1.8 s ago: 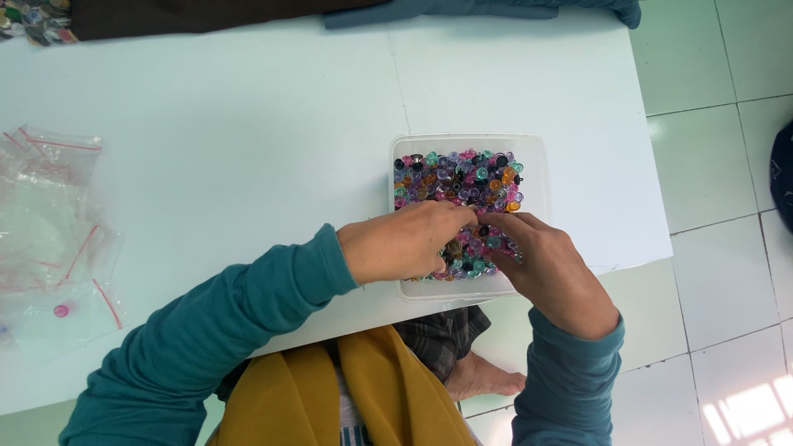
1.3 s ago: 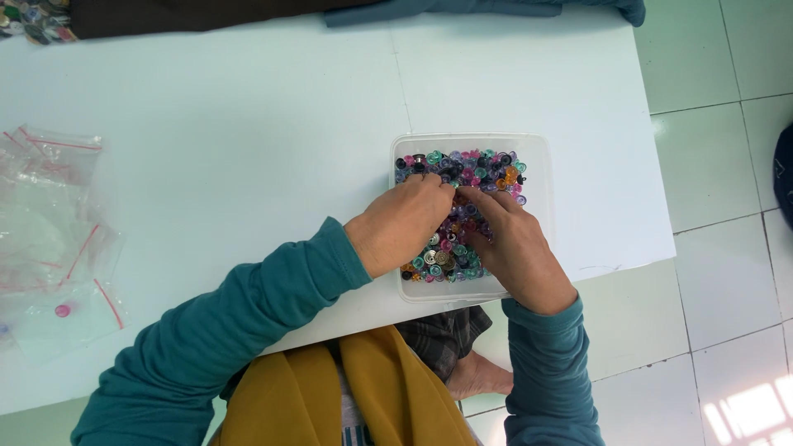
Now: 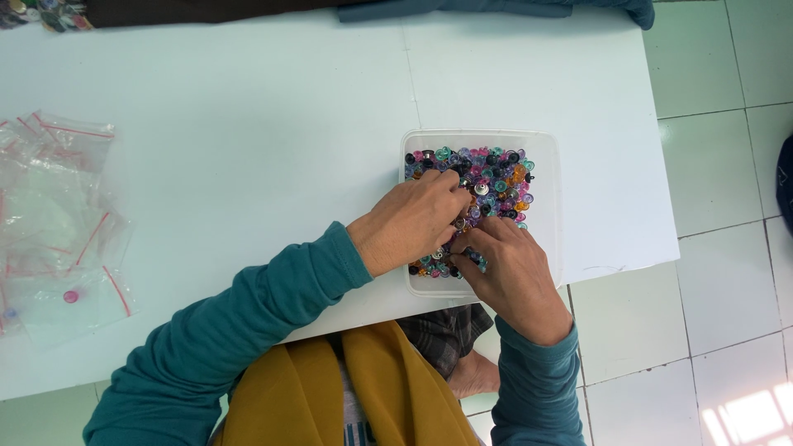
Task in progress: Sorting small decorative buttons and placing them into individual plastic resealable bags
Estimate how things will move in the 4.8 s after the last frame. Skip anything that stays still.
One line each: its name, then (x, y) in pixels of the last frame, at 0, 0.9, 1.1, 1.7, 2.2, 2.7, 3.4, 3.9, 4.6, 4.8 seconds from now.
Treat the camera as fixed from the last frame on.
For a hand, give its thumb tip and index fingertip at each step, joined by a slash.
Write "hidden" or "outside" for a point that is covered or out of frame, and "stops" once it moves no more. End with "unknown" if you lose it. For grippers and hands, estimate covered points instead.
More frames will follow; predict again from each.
dark bronze shank button: hidden hidden hidden (373, 233) (262, 213) (259, 207) (256, 198) stops
dark bronze shank button: hidden hidden hidden (400, 231) (279, 210) stops
dark bronze shank button: hidden hidden hidden hidden hidden hidden hidden hidden (441, 234) (378, 249)
left hand: (452, 229)/(453, 210) (461, 248)/(462, 241) (471, 247)/(460, 248) (360, 240)/(355, 231) (251, 220)/(248, 218) (239, 210)/(240, 202) (429, 245)/(426, 246) (427, 229)/(426, 229) (410, 240)/(414, 237) (335, 241)/(345, 229)
right hand: (458, 258)/(461, 249) (495, 247)/(499, 239) (497, 250)/(501, 241) (410, 232)/(413, 225) (294, 215)/(292, 209) (286, 217)/(276, 208) (465, 260)/(462, 251) (455, 262)/(452, 246) (447, 233)/(448, 228) (382, 247)/(381, 238)

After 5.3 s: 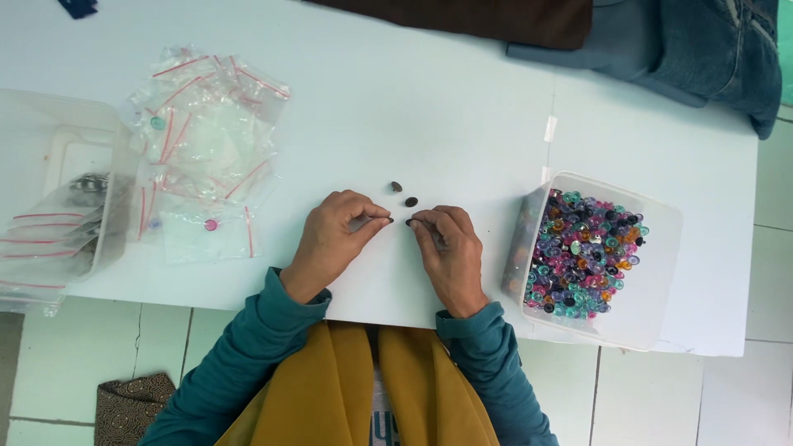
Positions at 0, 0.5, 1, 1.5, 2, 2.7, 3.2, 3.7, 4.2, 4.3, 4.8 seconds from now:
dark bronze shank button: hidden hidden hidden hidden hidden (498, 199) (407, 166) (409, 172) (410, 168) stops
dark bronze shank button: hidden hidden hidden hidden hidden (536, 242) (425, 175) (419, 176) (422, 172) (423, 171) (427, 167)
left hand: (384, 221)/(384, 215) (385, 216)/(386, 207) (449, 235)/(457, 228) (544, 256)/(543, 264) (535, 252)/(538, 256) (489, 203)/(490, 196) (399, 168)/(396, 165) (401, 174)/(399, 170) (478, 195)/(482, 189) (513, 227)/(519, 220) (540, 258)/(539, 258)
right hand: (418, 222)/(418, 217) (412, 221)/(412, 212) (454, 266)/(453, 248) (568, 289)/(566, 277) (559, 281)/(560, 276) (548, 249)/(553, 245) (438, 178)/(438, 178) (430, 178)/(430, 176) (496, 232)/(488, 217) (538, 257)/(537, 243) (548, 292)/(554, 279)

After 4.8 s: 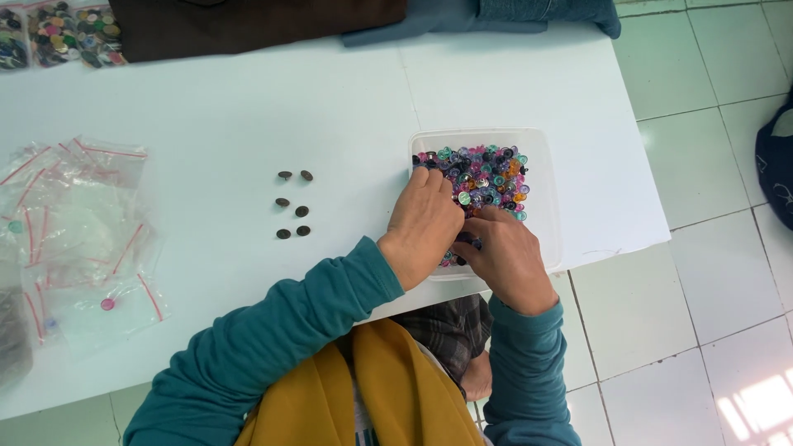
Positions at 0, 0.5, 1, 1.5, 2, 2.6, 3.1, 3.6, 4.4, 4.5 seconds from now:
dark bronze shank button: hidden hidden hidden (299, 245) (289, 254) stops
dark bronze shank button: hidden hidden hidden (324, 246) (307, 252) stops
left hand: (437, 219)/(436, 220) (433, 222)/(436, 224) (432, 215)/(430, 214) (280, 254)/(276, 253) (274, 258)/(270, 269) (277, 265)/(273, 273) (274, 267)/(272, 272) (287, 263)/(285, 266) (462, 261)/(434, 267) (456, 255)/(435, 261)
right hand: (456, 248)/(459, 234) (461, 242)/(459, 234) (458, 221)/(455, 209) (323, 251)/(319, 240) (307, 256)/(303, 248) (305, 254)/(300, 248) (306, 254)/(301, 244) (317, 270)/(306, 254) (499, 258)/(471, 253) (500, 253)/(474, 244)

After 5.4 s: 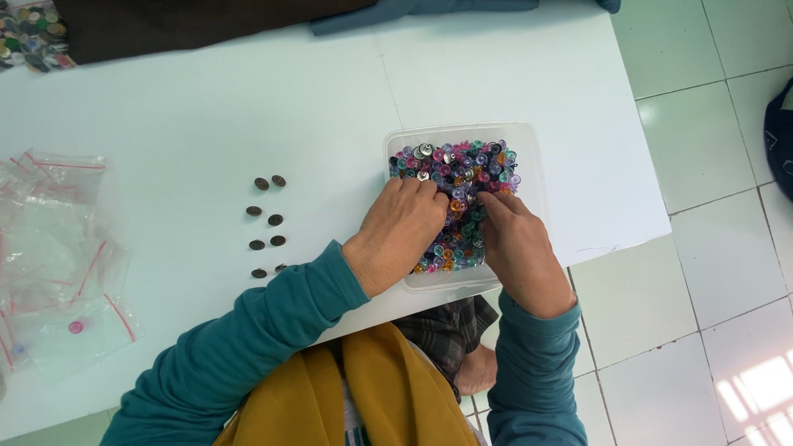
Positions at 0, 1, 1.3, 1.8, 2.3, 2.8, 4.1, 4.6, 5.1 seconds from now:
dark bronze shank button: hidden hidden hidden (431, 218) (315, 198) (246, 160) hidden (253, 159) (253, 159)
dark bronze shank button: hidden hidden hidden hidden hidden (272, 210) hidden (263, 160) (263, 160)
small clear zip bag with red seal: hidden hidden hidden hidden hidden hidden hidden (61, 341) (72, 327)
left hand: (420, 217)/(430, 207) (445, 215)/(432, 218) (444, 212)/(435, 216) (425, 218)/(413, 223) (304, 201)/(297, 201) (236, 168)/(233, 167) (192, 210)/(189, 192) (17, 339)/(13, 326) (23, 335)/(21, 322)
right hand: (489, 222)/(476, 195) (453, 232)/(445, 215) (476, 209)/(459, 193) (468, 205)/(462, 197) (451, 213)/(453, 205) (277, 213)/(274, 203) (192, 203)/(171, 186) (62, 283)/(44, 257) (86, 278)/(81, 256)

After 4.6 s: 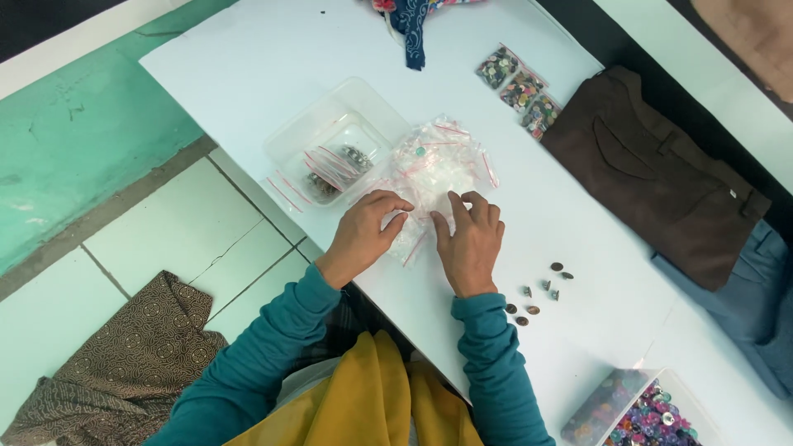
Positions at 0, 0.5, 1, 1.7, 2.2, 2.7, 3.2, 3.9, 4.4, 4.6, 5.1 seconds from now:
dark bronze shank button: (556, 266) (556, 266) (556, 266) (556, 266) (556, 266) (556, 266) (556, 266) (580, 271) (570, 270) hidden hidden
dark bronze shank button: (566, 275) (566, 275) (566, 275) (566, 275) (566, 275) (566, 275) (580, 284) (584, 274) (585, 278) (585, 278) hidden
small clear zip bag with red seal: (413, 238) (412, 234) (429, 228) (573, 255) (569, 261) (561, 265) (552, 253) (552, 256) stops
left hand: (404, 215)/(411, 209) (404, 215)/(410, 209) (450, 200)/(438, 221) (567, 251)/(564, 249) (563, 270)/(577, 250) (551, 290)/(579, 256) (553, 279)/(569, 239) (552, 284)/(571, 242) (554, 289)/(573, 248) stops
right hand: (437, 214)/(451, 198) (430, 217)/(442, 206) (445, 230)/(445, 229) (579, 273)/(591, 262) (560, 271)/(562, 272) (559, 277)/(559, 281) (571, 276)/(578, 273) (583, 274)/(590, 262) (577, 276)/(589, 262) (576, 277)/(591, 262) (605, 278)/(605, 270)

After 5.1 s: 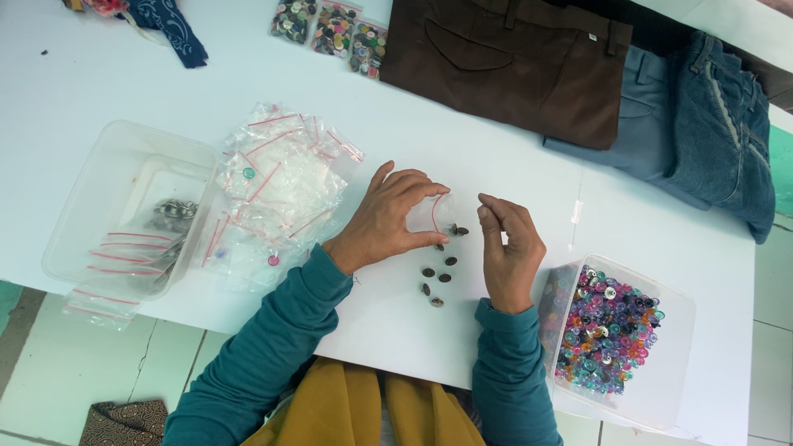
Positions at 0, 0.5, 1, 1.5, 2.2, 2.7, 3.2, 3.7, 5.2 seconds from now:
dark bronze shank button: (440, 247) (440, 247) (440, 247) (440, 247) (440, 247) (440, 246) (450, 237) (463, 225) hidden
dark bronze shank button: (450, 260) (450, 260) (450, 260) (450, 260) (450, 260) (454, 248) (458, 233) (464, 217) hidden
dark bronze shank button: (454, 229) (451, 230) (467, 212) (457, 217) hidden hidden hidden hidden hidden
dark bronze shank button: (462, 232) (466, 223) (470, 213) (465, 220) hidden hidden hidden hidden hidden
right hand: (486, 207)/(483, 197) (451, 235)/(454, 230) (470, 217)/(469, 197) (463, 222)/(463, 199) (483, 214)/(481, 199) (442, 256)/(442, 242) (440, 249)/(438, 243) (467, 223)/(468, 210) (423, 274)/(425, 264)

